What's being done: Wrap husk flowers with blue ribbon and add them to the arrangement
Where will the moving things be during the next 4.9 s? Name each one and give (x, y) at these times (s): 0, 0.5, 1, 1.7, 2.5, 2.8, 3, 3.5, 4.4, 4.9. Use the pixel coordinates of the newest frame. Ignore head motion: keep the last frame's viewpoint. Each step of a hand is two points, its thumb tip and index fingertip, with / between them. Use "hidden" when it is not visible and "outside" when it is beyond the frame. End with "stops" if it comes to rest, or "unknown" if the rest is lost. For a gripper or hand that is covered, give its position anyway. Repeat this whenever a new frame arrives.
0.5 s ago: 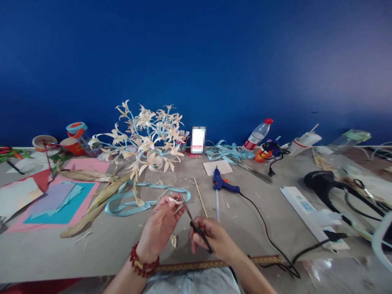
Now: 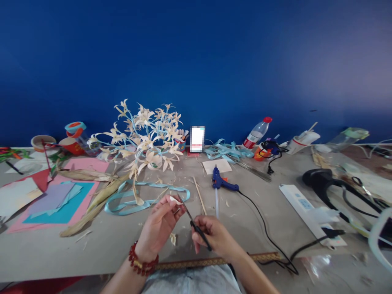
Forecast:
black-handled scissors: (194, 223) (194, 224) (197, 224) (191, 222) (187, 223) (187, 226) (185, 225) (188, 224) stops
small pale corn husk petal: (175, 200) (175, 202) (175, 200) (170, 203) (176, 167) stops
left hand: (175, 200)/(174, 203) (175, 201)/(174, 205) (175, 201)/(175, 205) (171, 204)/(169, 200) (180, 168)/(178, 166) unknown
right hand: (189, 235)/(197, 237) (189, 237)/(200, 235) (191, 236)/(204, 235) (198, 234)/(199, 223) (195, 232)/(195, 220) (194, 236)/(195, 223) (194, 234)/(195, 224) (195, 234)/(197, 225) (197, 234)/(194, 226) (198, 233)/(195, 226)

